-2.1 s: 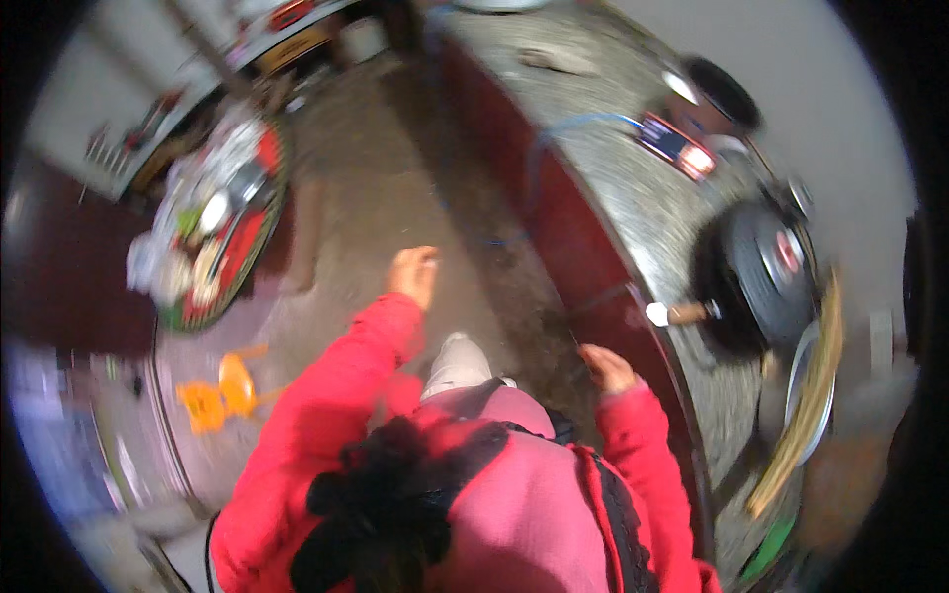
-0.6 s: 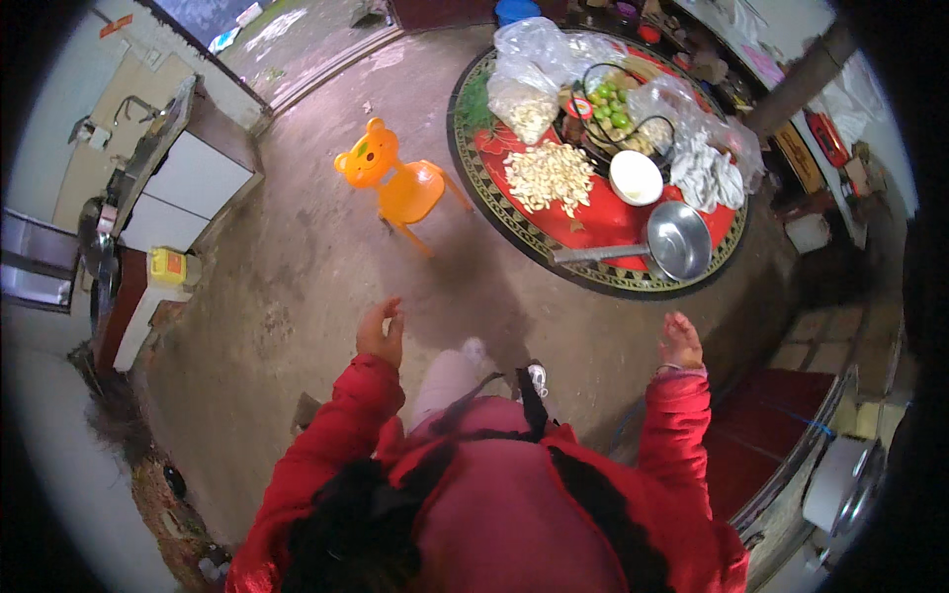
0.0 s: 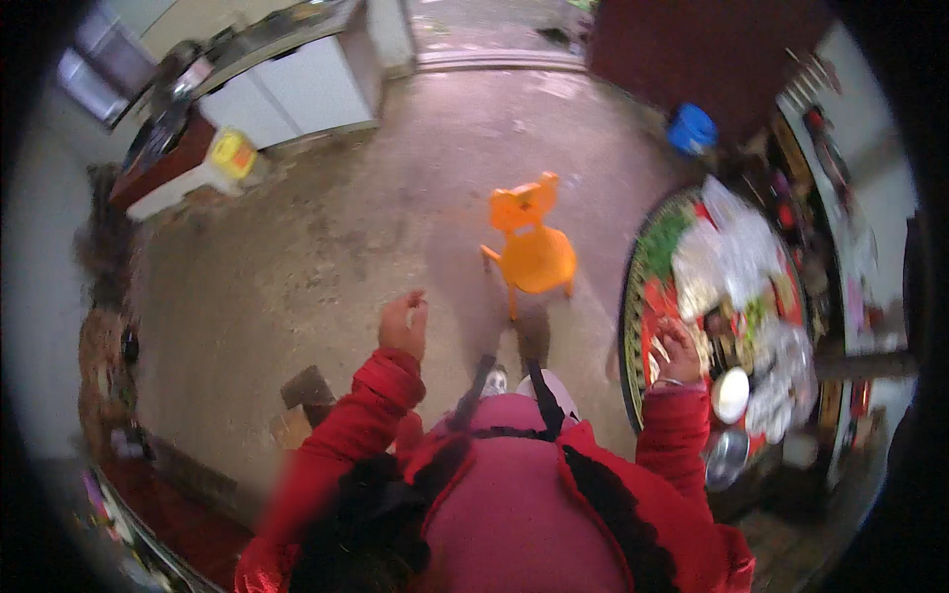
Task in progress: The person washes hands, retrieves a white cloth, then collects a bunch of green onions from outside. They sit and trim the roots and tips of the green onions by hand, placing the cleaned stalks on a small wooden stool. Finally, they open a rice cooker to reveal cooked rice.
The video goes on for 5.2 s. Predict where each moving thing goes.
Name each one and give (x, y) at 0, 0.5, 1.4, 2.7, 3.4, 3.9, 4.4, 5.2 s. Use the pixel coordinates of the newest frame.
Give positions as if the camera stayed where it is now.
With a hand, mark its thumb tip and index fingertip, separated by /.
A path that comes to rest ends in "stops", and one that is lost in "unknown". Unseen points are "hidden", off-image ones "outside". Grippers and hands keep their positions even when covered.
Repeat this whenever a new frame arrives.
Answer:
left hand: (418, 309)/(416, 295) (327, 251)/(320, 239) (254, 101)/(253, 96) (269, 10)/(276, 12) (270, 13)/(276, 12) (278, 18)/(283, 12) (285, 12)/(289, 15) (267, 39)/(276, 42)
right hand: (663, 340)/(668, 321) (527, 157)/(524, 144) (394, 52)/(397, 45) (303, 5)/outside (284, 10)/(279, 12) (282, 11)/(275, 17) (297, 6)/(298, 10) (263, 59)/(266, 60)

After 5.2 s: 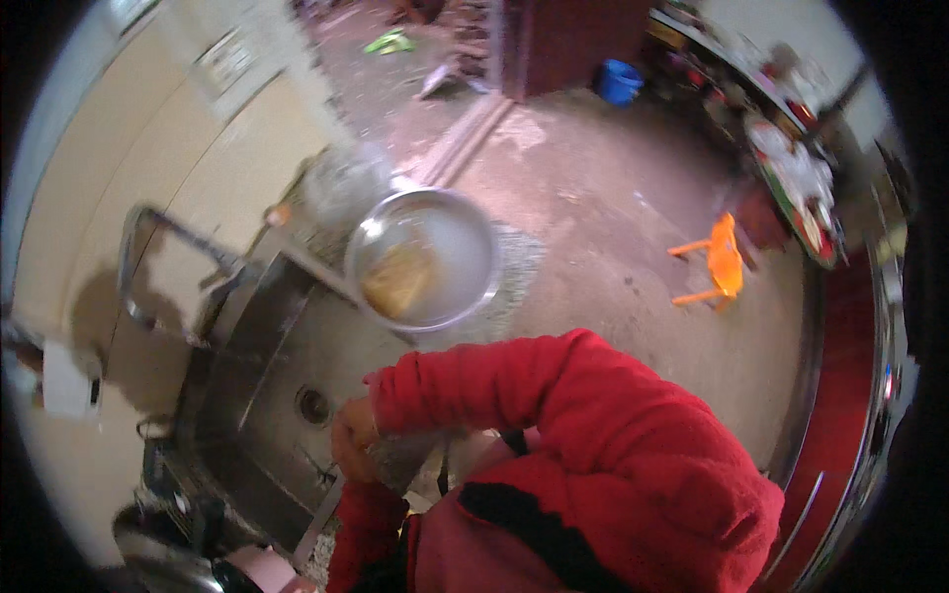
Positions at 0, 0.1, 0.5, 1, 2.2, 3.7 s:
left hand: (334, 418)/(340, 400) (379, 400)/(384, 384) (659, 309)/(653, 300) (729, 270)/(728, 268) (836, 293)/(838, 296) (858, 294)/(863, 298)
right hand: (357, 443)/(348, 439) (386, 423)/(372, 419) (666, 312)/(658, 313) (753, 420)/(747, 416) (779, 443)/(774, 448) (828, 400)/(826, 408)

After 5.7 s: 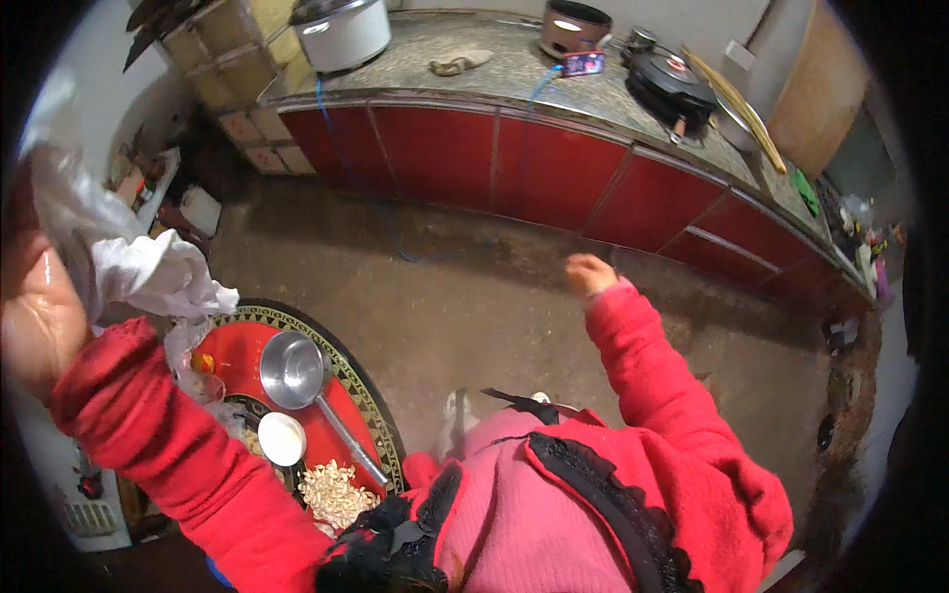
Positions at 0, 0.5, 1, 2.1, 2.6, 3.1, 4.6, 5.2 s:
white cloth: hidden (715, 277) (743, 306) (690, 318) (669, 322) (656, 320) (438, 235) (231, 359)
right hand: (567, 268)/(567, 258) (695, 282)/(688, 233) (780, 272)/(787, 257) (729, 273)/(742, 239) (726, 285)/(720, 256) (710, 276)/(699, 254) (518, 265)/(502, 239) (500, 289)/(496, 285)

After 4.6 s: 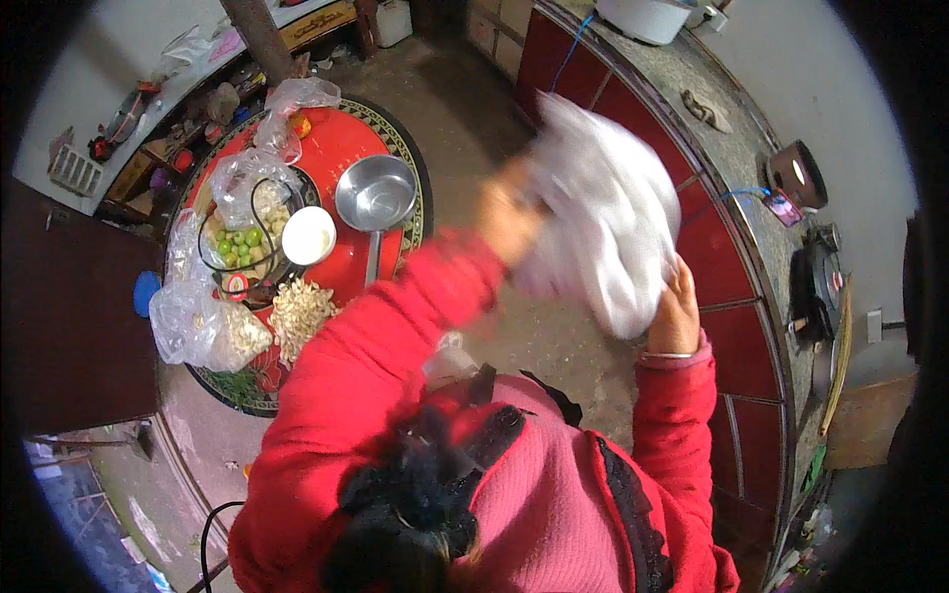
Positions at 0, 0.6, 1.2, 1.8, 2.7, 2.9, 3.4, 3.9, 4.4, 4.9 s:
white cloth: (603, 215) (332, 144) (332, 144) (332, 144) hidden hidden hidden hidden hidden hidden
left hand: (543, 215)/(550, 179) (266, 125)/(250, 128) (274, 523)/(263, 516) outside outside outside outside outside (166, 572)/(165, 570) (164, 581)/(165, 580)
right hand: (652, 297)/(656, 268) (602, 298)/(599, 292) (579, 340)/(574, 344) (487, 427)/(500, 419) (292, 524)/(297, 516) (255, 548)/(260, 541) (237, 477)/(243, 480) (154, 508)/(157, 504) (145, 473)/(149, 471) (122, 495)/(124, 491)

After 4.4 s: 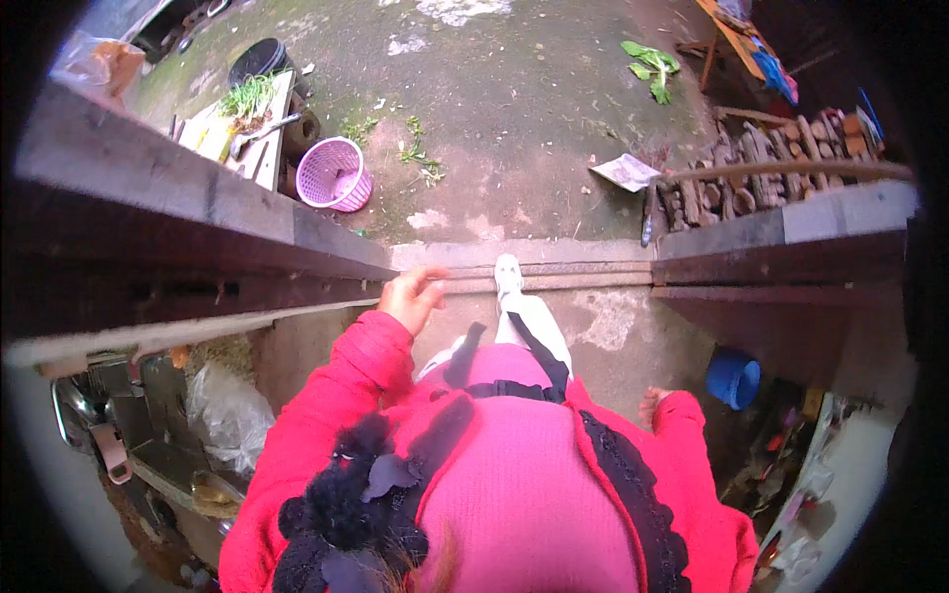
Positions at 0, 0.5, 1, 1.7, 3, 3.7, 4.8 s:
left hand: (438, 287)/(443, 276) (387, 186)/(388, 182) (359, 103)/(359, 103) (351, 88)/(348, 94) (274, 105)/(273, 107) (296, 121)/(276, 114) (280, 137)/(256, 135)
right hand: (648, 385)/(643, 393) (626, 158)/(625, 164) (598, 102)/(601, 113) (537, 29)/(547, 38) (413, 13)/(424, 18) outside (442, 3)/(454, 6)

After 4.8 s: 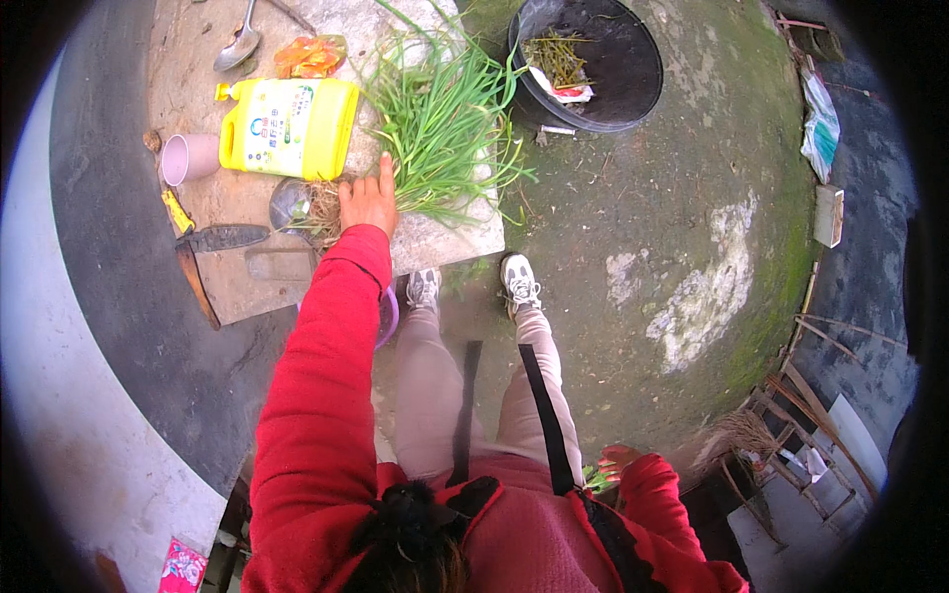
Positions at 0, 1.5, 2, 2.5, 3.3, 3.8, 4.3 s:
bunch of green onions: (423, 145) (340, 583) (357, 576) (278, 571) (167, 509) (154, 503) (132, 481)
left hand: (386, 214)/(380, 157) (379, 567)/(351, 556) (394, 568)/(379, 565) (315, 571)/(305, 569) (191, 512)/(184, 507) (175, 509)/(172, 506) (148, 483)/(144, 481)
right hand: (602, 453)/(600, 452) (592, 291)/(599, 289) (406, 480)/(407, 456) (299, 498)/(304, 484) (195, 458)/(201, 455) (146, 449)/(151, 446) (112, 429)/(116, 427)

